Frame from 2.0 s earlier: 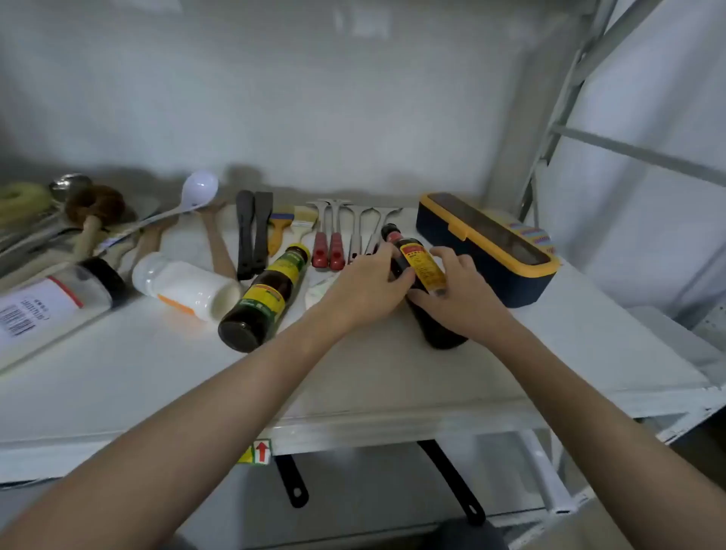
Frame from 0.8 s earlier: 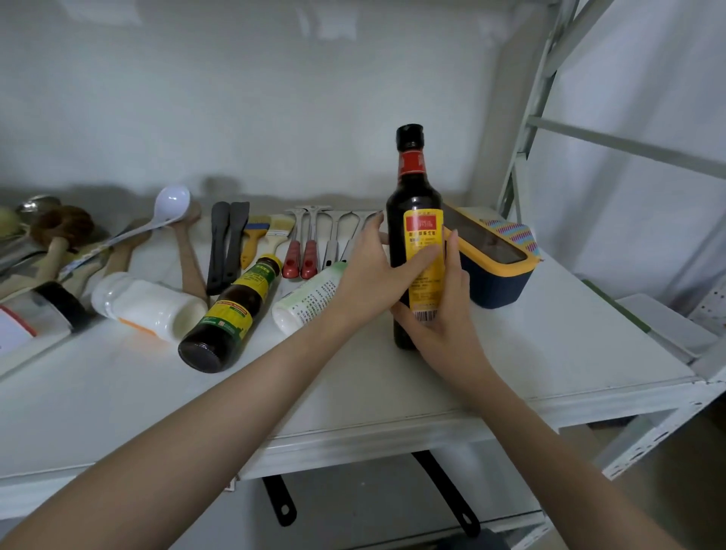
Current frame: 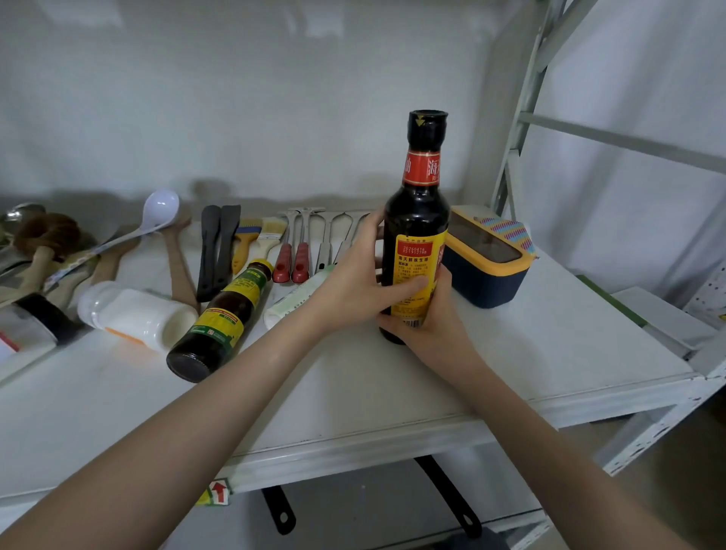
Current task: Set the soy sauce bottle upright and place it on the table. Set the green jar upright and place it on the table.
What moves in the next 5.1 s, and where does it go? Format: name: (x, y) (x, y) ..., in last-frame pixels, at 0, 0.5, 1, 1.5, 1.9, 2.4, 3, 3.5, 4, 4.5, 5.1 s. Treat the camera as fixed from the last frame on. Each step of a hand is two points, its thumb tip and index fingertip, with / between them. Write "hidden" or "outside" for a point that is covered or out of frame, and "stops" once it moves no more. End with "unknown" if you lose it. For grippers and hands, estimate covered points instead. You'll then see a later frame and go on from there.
green and white salt jar: (297, 302) (297, 302) (297, 302) (297, 302) (297, 302) (297, 302) (297, 302) (313, 295) (296, 292) (298, 298) (297, 298)
left hand: (424, 277)/(397, 205) (427, 279)/(408, 221) (436, 266)/(399, 202) (418, 283)/(391, 213) (412, 283)/(396, 225) (415, 288)/(394, 225) (353, 286)/(332, 222) (325, 313)/(305, 259) (318, 300)/(288, 230) (310, 301)/(301, 244) (303, 301)/(304, 265)
right hand: (376, 315)/(415, 249) (413, 215)/(424, 152) (392, 201)/(406, 162) (385, 201)/(394, 175) (392, 218)/(396, 185) (393, 216)/(400, 181) (395, 205)/(399, 165) (325, 316)/(322, 288) (301, 277)/(327, 222) (285, 278)/(298, 237) (281, 268)/(285, 249)

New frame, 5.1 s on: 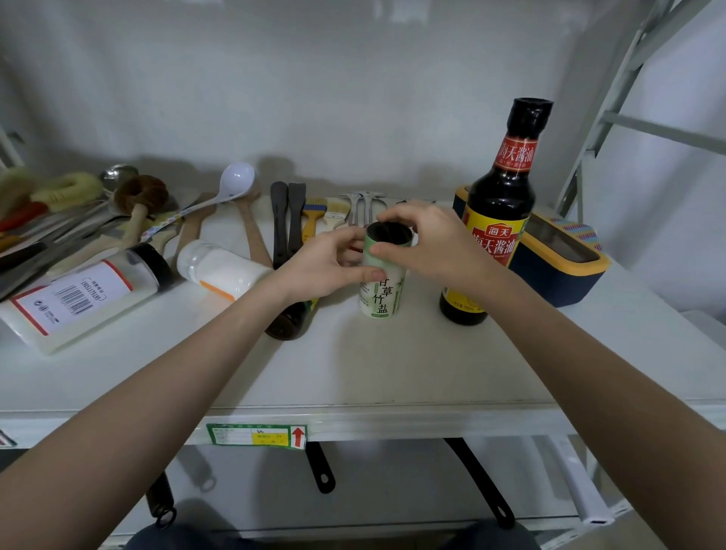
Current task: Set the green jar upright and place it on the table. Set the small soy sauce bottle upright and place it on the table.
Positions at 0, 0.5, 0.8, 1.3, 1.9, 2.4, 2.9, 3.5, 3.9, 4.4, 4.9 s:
small sauce bottle with yellow cap: (293, 315) (293, 315) (293, 315) (293, 315) (306, 283) (305, 270) (293, 247) (295, 248) (298, 246) (309, 244) (316, 242)
left hand: (382, 277)/(382, 244) (390, 274)/(388, 247) (392, 275)/(386, 230) (327, 244)/(325, 224) (330, 285)/(306, 251) (325, 277)/(303, 230) (310, 282)/(292, 209) (313, 264)/(296, 214) (312, 274)/(302, 238) (318, 288)/(309, 243) (322, 293)/(320, 242)
right hand: (371, 242)/(373, 226) (376, 244)/(379, 227) (376, 245)/(379, 230) (356, 224)/(354, 203) (312, 268)/(316, 255) (315, 267)/(328, 238) (283, 265)/(305, 209) (287, 223)/(309, 168) (291, 186)/(291, 165) (288, 205)/(312, 165) (297, 222)/(306, 202)

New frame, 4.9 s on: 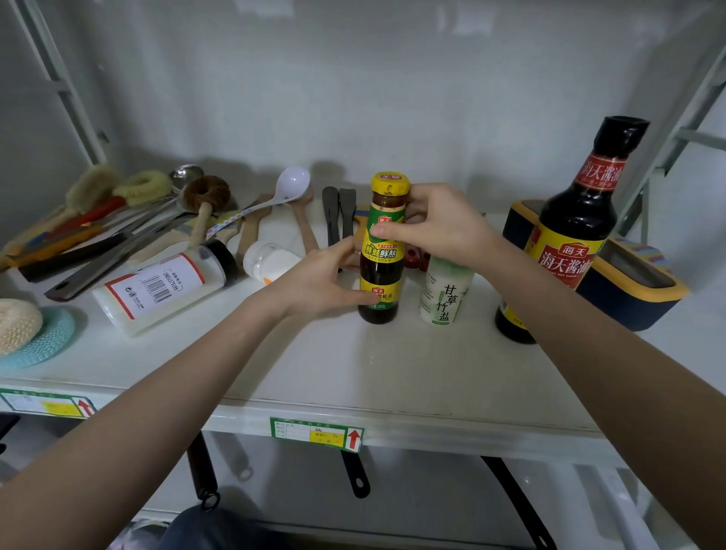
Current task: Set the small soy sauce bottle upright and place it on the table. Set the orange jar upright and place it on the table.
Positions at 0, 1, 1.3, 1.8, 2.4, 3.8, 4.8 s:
jar with orange label: (271, 263) (271, 263) (277, 276) (276, 273) (264, 251) (295, 260) (283, 267)
left hand: (382, 299)/(381, 249) (311, 279)/(294, 236) (285, 299)/(276, 251) (264, 290)/(257, 247) (289, 252)/(271, 228) (307, 310)/(291, 267) (252, 275)/(241, 220)
right hand: (367, 230)/(374, 210) (338, 181)/(336, 144) (291, 257)/(295, 230) (276, 274)/(304, 260) (292, 256)/(284, 259) (284, 293)/(312, 252) (283, 248)/(290, 186)

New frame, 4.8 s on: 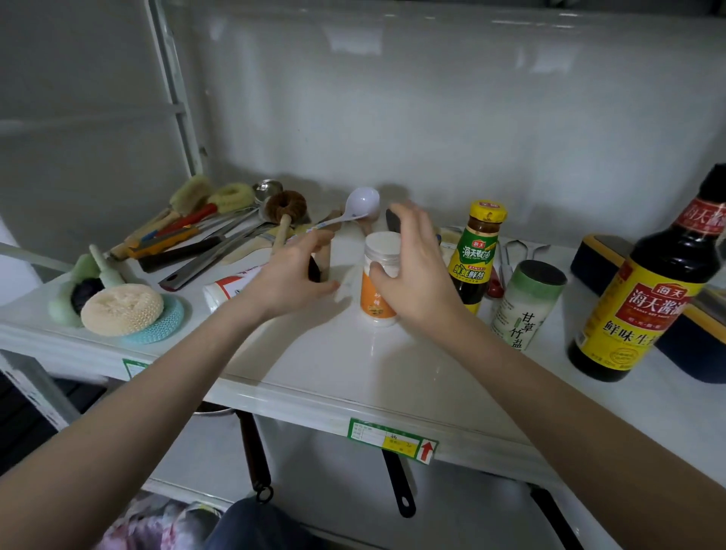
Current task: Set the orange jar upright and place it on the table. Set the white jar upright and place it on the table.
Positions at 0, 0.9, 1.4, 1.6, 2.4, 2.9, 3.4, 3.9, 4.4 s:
white jar with black lid and red label: (252, 284) (269, 278) (299, 267) (300, 268) (319, 269) (315, 267) (309, 262) stops
left hand: (339, 284)/(332, 234) (279, 292)/(251, 263) (299, 283)/(289, 260) (309, 295)/(285, 253) (323, 312)/(305, 256) (327, 304)/(309, 264) (324, 304)/(304, 262) (329, 304)/(305, 260) (330, 303)/(305, 259)
right hand: (376, 263)/(387, 208) (295, 296)/(297, 294) (298, 279)/(309, 259) (302, 285)/(308, 242) (300, 238)/(304, 215) (298, 233)/(301, 218) (291, 232)/(299, 213) (357, 265)/(405, 201) (362, 297)/(393, 256)

